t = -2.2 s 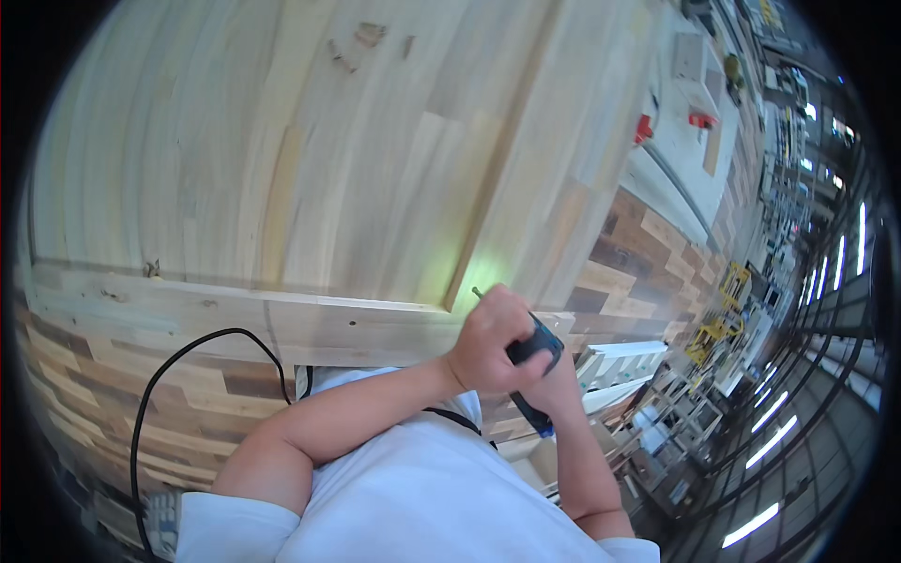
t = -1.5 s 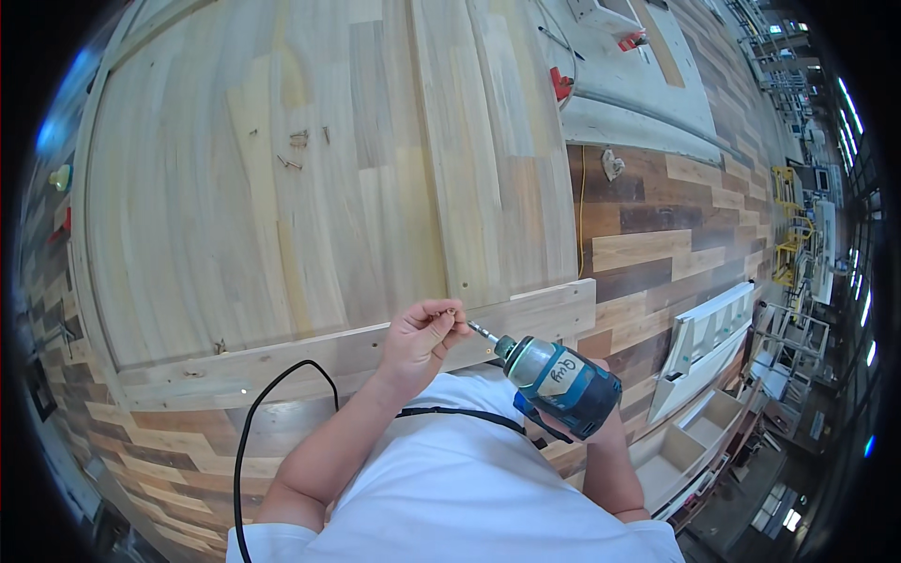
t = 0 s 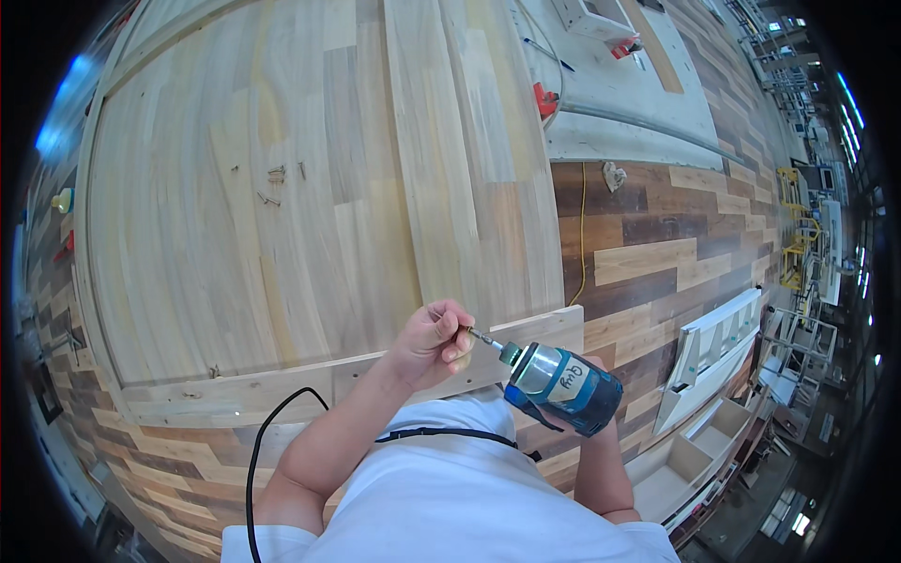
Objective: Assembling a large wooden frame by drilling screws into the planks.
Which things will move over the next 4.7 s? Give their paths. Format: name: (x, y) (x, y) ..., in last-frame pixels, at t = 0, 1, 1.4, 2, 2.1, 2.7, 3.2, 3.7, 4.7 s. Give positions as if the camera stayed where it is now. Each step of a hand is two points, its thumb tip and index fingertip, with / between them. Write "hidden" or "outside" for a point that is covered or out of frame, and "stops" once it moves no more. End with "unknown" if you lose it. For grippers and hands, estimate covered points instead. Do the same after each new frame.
teal cordless impact driver: (560, 388) (532, 231) (529, 220) (528, 216) (524, 213) (514, 210) (533, 205) (549, 349) (503, 101)
single wood screw: (466, 329) (465, 197) (453, 189) stops
single wood screw: hidden hidden hidden hidden hidden hidden hidden (428, 283) (427, 73)
left hand: (449, 315)/(468, 321) (457, 195)/(477, 185) (463, 217)/(475, 219) (527, 155)/(495, 161) (520, 160)/(496, 166) (500, 160)/(475, 171) (410, 171)/(420, 179) (400, 268)/(412, 260) (425, 74)/(441, 65)
right hand: (534, 415)/(542, 370) (515, 249)/(513, 224) (513, 236)/(511, 213) (520, 214)/(523, 186) (516, 213)/(516, 189) (502, 202)/(496, 187) (522, 222)/(516, 196) (519, 374)/(525, 333) (486, 111)/(479, 99)

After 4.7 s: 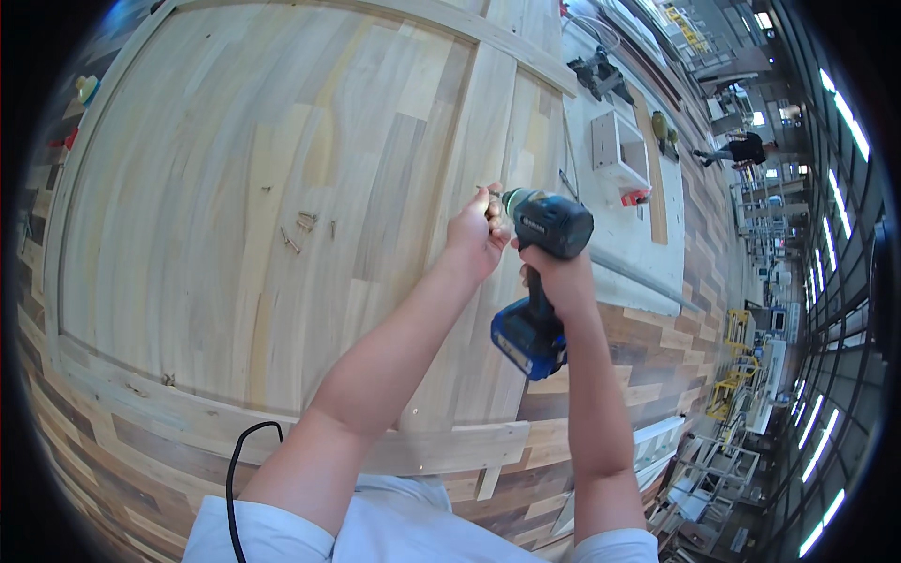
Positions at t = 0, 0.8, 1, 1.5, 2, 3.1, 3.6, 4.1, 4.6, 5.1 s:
teal cordless impact driver: (543, 253) (541, 197) (541, 203) (523, 196) (526, 194) (519, 546) (586, 552) (626, 492) (659, 370) (664, 194)
single wood screw: hidden hidden hidden hidden hidden hidden (585, 529) (616, 479) (668, 348) (619, 163)
left hand: (481, 188)/(498, 187) (503, 116)/(491, 121) (554, 133)/(542, 148) (515, 132)/(513, 150) (516, 128)/(516, 142) (432, 494)/(435, 489) (587, 519)/(590, 516) (614, 474)/(615, 470) (664, 343)/(666, 341) (620, 164)/(612, 161)
right hand: (527, 256)/(524, 242) (525, 199)/(519, 187) (518, 198)/(518, 187) (503, 200)/(510, 194) (505, 194)/(513, 198) (501, 554)/(518, 535) (578, 555)/(582, 542) (616, 498)/(619, 481) (643, 386)/(647, 367) (657, 206)/(652, 185)

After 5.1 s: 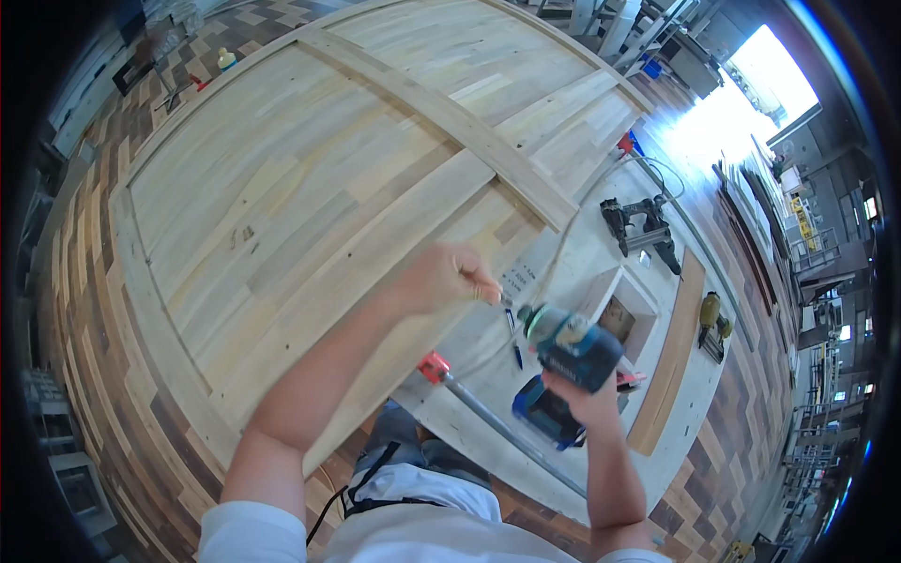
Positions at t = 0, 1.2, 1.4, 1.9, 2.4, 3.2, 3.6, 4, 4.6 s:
teal cordless impact driver: (569, 363) (500, 155) (502, 155) (513, 146) (511, 146) (508, 156) stops
single wood screw: (498, 294) (466, 171) (467, 169) (480, 162) (464, 151) hidden hidden hidden hidden
left hand: (495, 295)/(491, 290) (456, 171)/(463, 167) (459, 168)/(467, 164) (470, 163)/(476, 158) (487, 103)/(500, 103) (492, 114)/(499, 116) (493, 116)/(500, 118) (493, 121)/(500, 121) (275, 210)/(273, 200)
right hand: (545, 374)/(554, 343) (485, 156)/(494, 162) (489, 154)/(498, 160) (497, 150)/(501, 150) (495, 151)/(501, 151) (493, 158)/(497, 157) (493, 156)/(497, 159) (491, 163)/(496, 162) (497, 157)/(495, 154)

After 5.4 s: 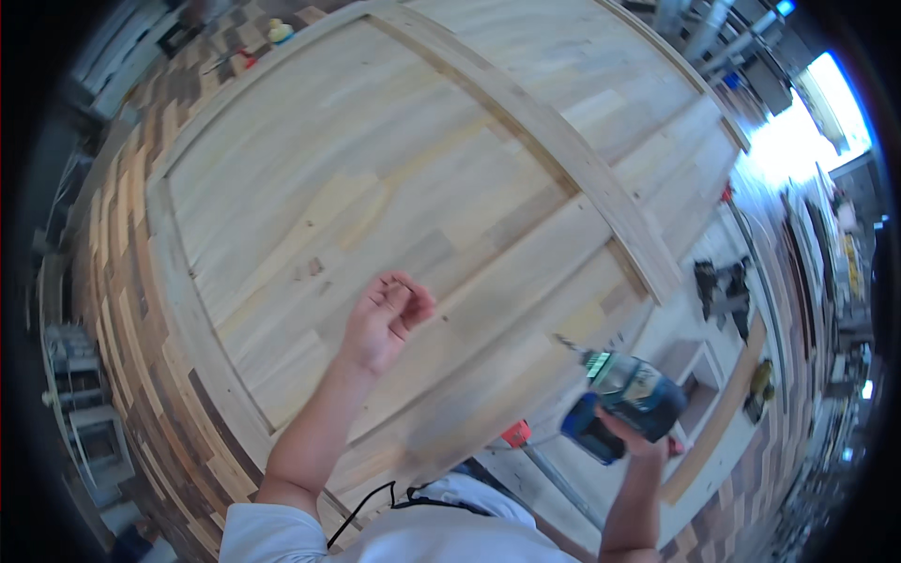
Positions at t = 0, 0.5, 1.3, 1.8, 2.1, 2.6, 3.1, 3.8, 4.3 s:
teal cordless impact driver: (628, 400) (600, 441) (607, 316) (624, 289) (629, 315) (617, 308) (617, 304) (620, 310) (606, 284)
single wood screw: (414, 291) (520, 378) (555, 265) (551, 264) (549, 263) (550, 265) (549, 265) hidden hidden
left hand: (394, 288)/(398, 277) (512, 375)/(517, 365) (556, 267)/(567, 266) (578, 236)/(568, 231) (622, 242)/(622, 238) (609, 246)/(607, 241) (608, 243)/(607, 238) (610, 239)/(611, 235) (316, 250)/(304, 238)
right hand: (603, 413)/(613, 382) (571, 459)/(583, 429) (592, 308)/(593, 306) (598, 288)/(601, 282) (607, 290)/(606, 272) (602, 291)/(600, 268) (602, 284)/(599, 267) (597, 280)/(597, 266) (594, 285)/(590, 276)

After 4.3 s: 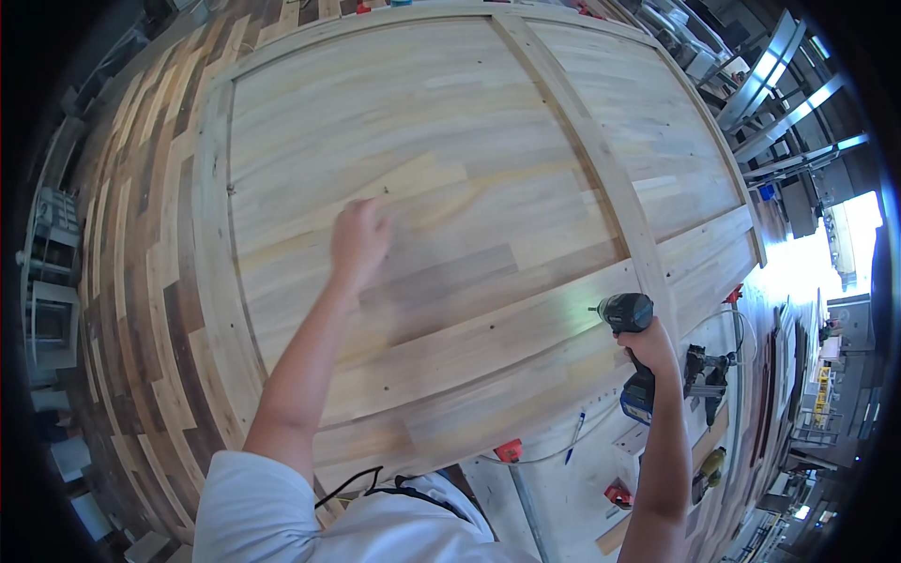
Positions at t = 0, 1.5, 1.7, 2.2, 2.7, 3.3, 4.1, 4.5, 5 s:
teal cordless impact driver: (632, 341) outside outside outside outside outside outside (589, 556) outside
handful of wood screws: hidden hidden hidden hidden hidden (629, 422) (647, 427) (658, 433) (676, 452)
left hand: (392, 220)/(383, 204) (653, 447)/(654, 442) (649, 442)/(660, 428) (620, 445)/(647, 419) (615, 440)/(635, 416) (616, 438)/(626, 422) (656, 421)/(654, 425) (668, 421)/(665, 431) (686, 435)/(678, 449)
right hand: (623, 338)/(620, 330) (602, 551)/(604, 553) (586, 551)/(590, 554) (582, 555)/(591, 556) (593, 557)/(603, 554) (591, 555)/(603, 553) (593, 557)/(608, 558) (576, 545)/(586, 545) (598, 557)/(606, 551)

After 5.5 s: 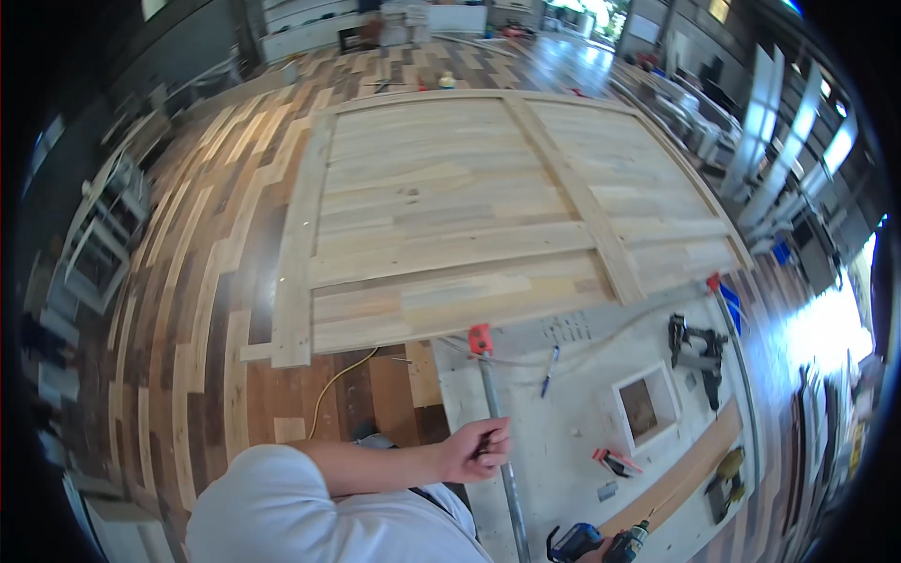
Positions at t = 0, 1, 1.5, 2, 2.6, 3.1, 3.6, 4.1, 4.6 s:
teal cordless impact driver: (605, 545) (275, 268) (332, 201) (348, 205) (341, 205) (341, 205) (341, 205) (342, 205) (344, 193)
small cluster of loose screws: (411, 194) (411, 194) (411, 194) (411, 194) (432, 211) (440, 139) (435, 137) stops
handful of wood screws: (484, 445) (141, 341) (153, 252) (215, 171) (341, 117) (423, 123) (428, 134) stops
left hand: (504, 416)/(488, 437) (137, 326)/(135, 335) (156, 239)/(153, 246) (219, 162)/(215, 167) (354, 118)/(345, 121) (433, 132)/(429, 137) (437, 143)/(439, 143) (435, 139)/(440, 138) (432, 137)/(439, 137)
right hand: (616, 533)/(623, 535) (298, 267)/(314, 253) (354, 203)/(364, 201) (363, 218)/(370, 225) (432, 204)/(441, 215) (437, 139)/(442, 137) (328, 208)/(334, 206) (337, 244)/(349, 261) (355, 234)/(365, 245)

